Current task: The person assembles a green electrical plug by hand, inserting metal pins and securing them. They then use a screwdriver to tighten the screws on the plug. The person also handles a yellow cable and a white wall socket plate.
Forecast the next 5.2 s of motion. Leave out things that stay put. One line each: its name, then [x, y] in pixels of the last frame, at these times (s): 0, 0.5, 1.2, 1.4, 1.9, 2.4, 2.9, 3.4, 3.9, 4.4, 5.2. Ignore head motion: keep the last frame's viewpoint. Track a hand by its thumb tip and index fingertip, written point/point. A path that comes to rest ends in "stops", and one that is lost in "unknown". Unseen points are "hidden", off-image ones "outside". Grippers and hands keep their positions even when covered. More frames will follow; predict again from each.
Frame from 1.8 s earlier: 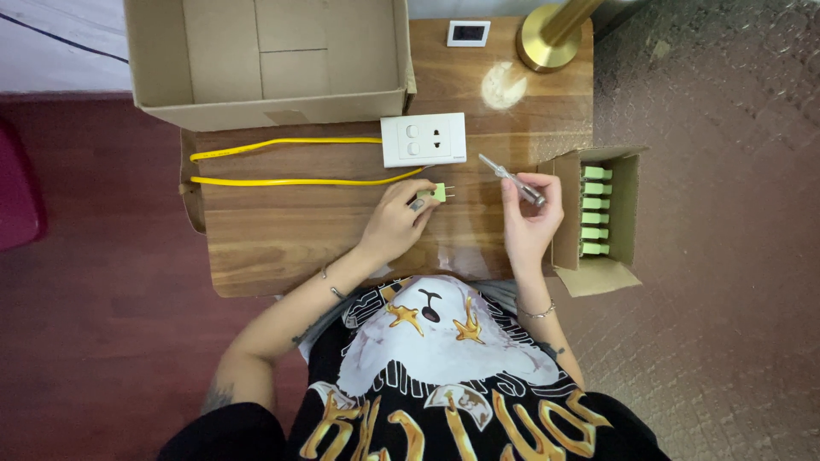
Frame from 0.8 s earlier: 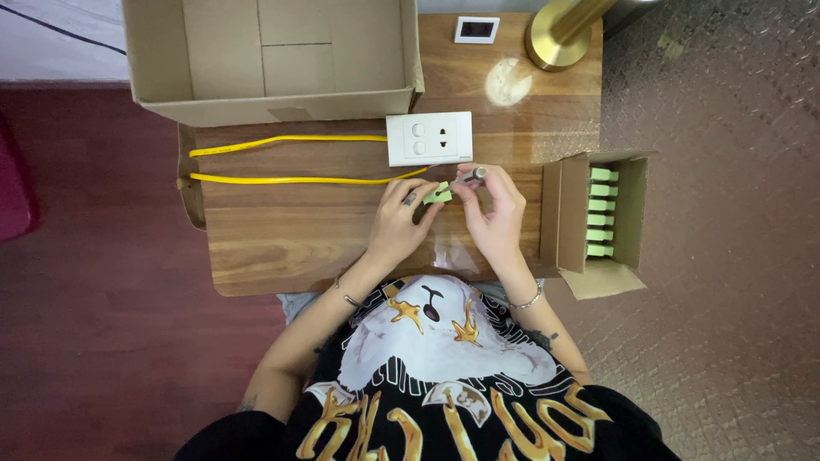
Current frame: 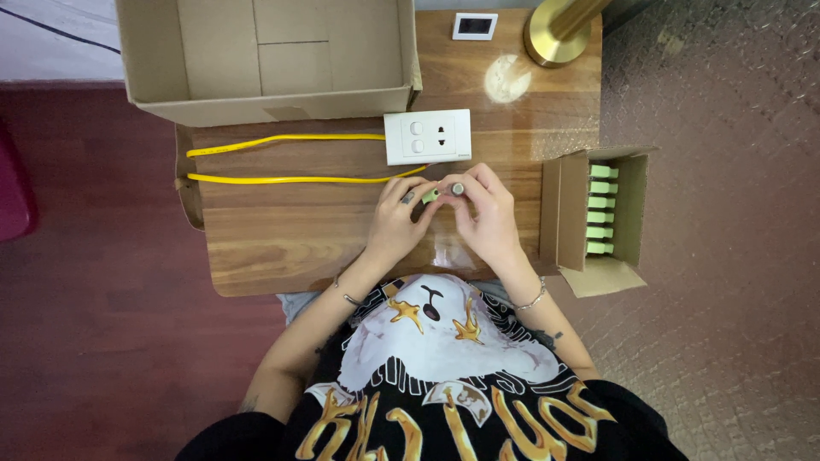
clear-handled screwdriver: [452, 190] [459, 188] [448, 191] [448, 187] [449, 189] [447, 191] [490, 186] [500, 160] stops
left hand: [439, 201]/[436, 186] [439, 202]/[437, 185] [438, 202]/[436, 186] [439, 202]/[435, 186] [440, 202]/[434, 186] [440, 200]/[436, 186] [441, 201]/[437, 184] [439, 203]/[437, 184] [438, 214]/[440, 195] [432, 222]/[432, 196] [439, 211]/[433, 190]
right hand: [442, 190]/[439, 187] [441, 192]/[454, 176] [438, 197]/[438, 187] [455, 189]/[437, 168] [454, 190]/[432, 178] [439, 195]/[436, 178] [488, 188]/[493, 176] [501, 184]/[503, 178] [491, 189]/[492, 185] [447, 222]/[444, 199] [498, 179]/[509, 177]

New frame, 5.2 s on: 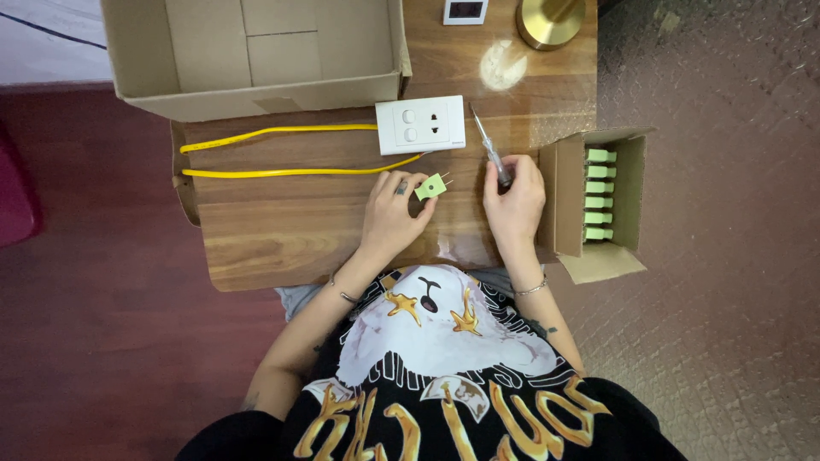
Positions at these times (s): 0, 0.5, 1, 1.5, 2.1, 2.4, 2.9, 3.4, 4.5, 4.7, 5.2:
green plug body with metal pins: [432, 187] [431, 188] [431, 188] [430, 189] [429, 190] [430, 188] [432, 187] [434, 193] [430, 206] stops
green plug cover: [430, 187] [431, 188] [431, 188] [429, 189] [429, 190] [429, 188] [430, 187] [432, 193] [430, 206] [438, 199] [440, 182]
clear-handled screwdriver: [491, 150] [488, 174] [459, 177] [453, 175] [450, 183] [454, 184] [495, 151] [488, 149] stops
left hand: [433, 201]/[426, 180] [433, 202]/[426, 180] [433, 202]/[426, 180] [431, 202]/[426, 180] [431, 203]/[426, 180] [432, 200]/[426, 180] [432, 202]/[425, 180] [432, 208]/[429, 186] [425, 221]/[424, 197] stops
right hand: [492, 166]/[503, 164] [477, 172]/[487, 169] [442, 176]/[461, 173] [448, 185]/[447, 154] [431, 199]/[440, 168] [445, 188]/[444, 173] [496, 170]/[500, 172] [484, 173]/[489, 169] [440, 220]/[436, 197] [448, 211]/[445, 190] [456, 190]/[450, 183]

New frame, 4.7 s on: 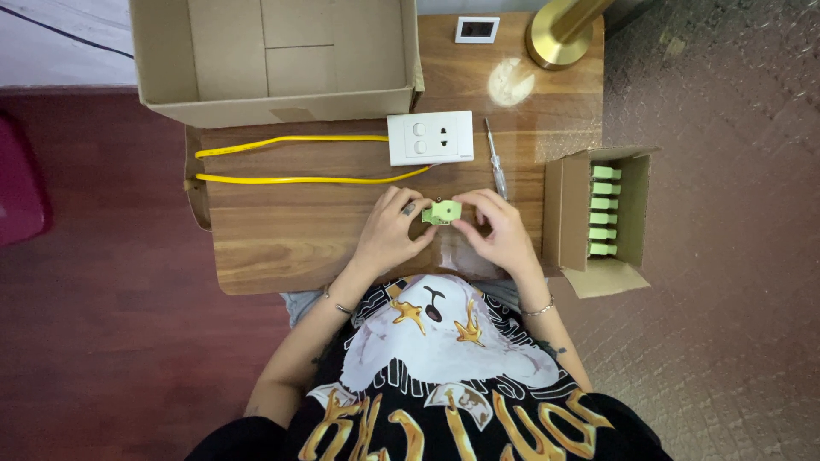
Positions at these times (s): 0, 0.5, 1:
green plug cover: [446, 210] [449, 193] [462, 187]
right hand: [455, 222]/[453, 201] [464, 201]/[458, 195] [477, 197]/[471, 194]

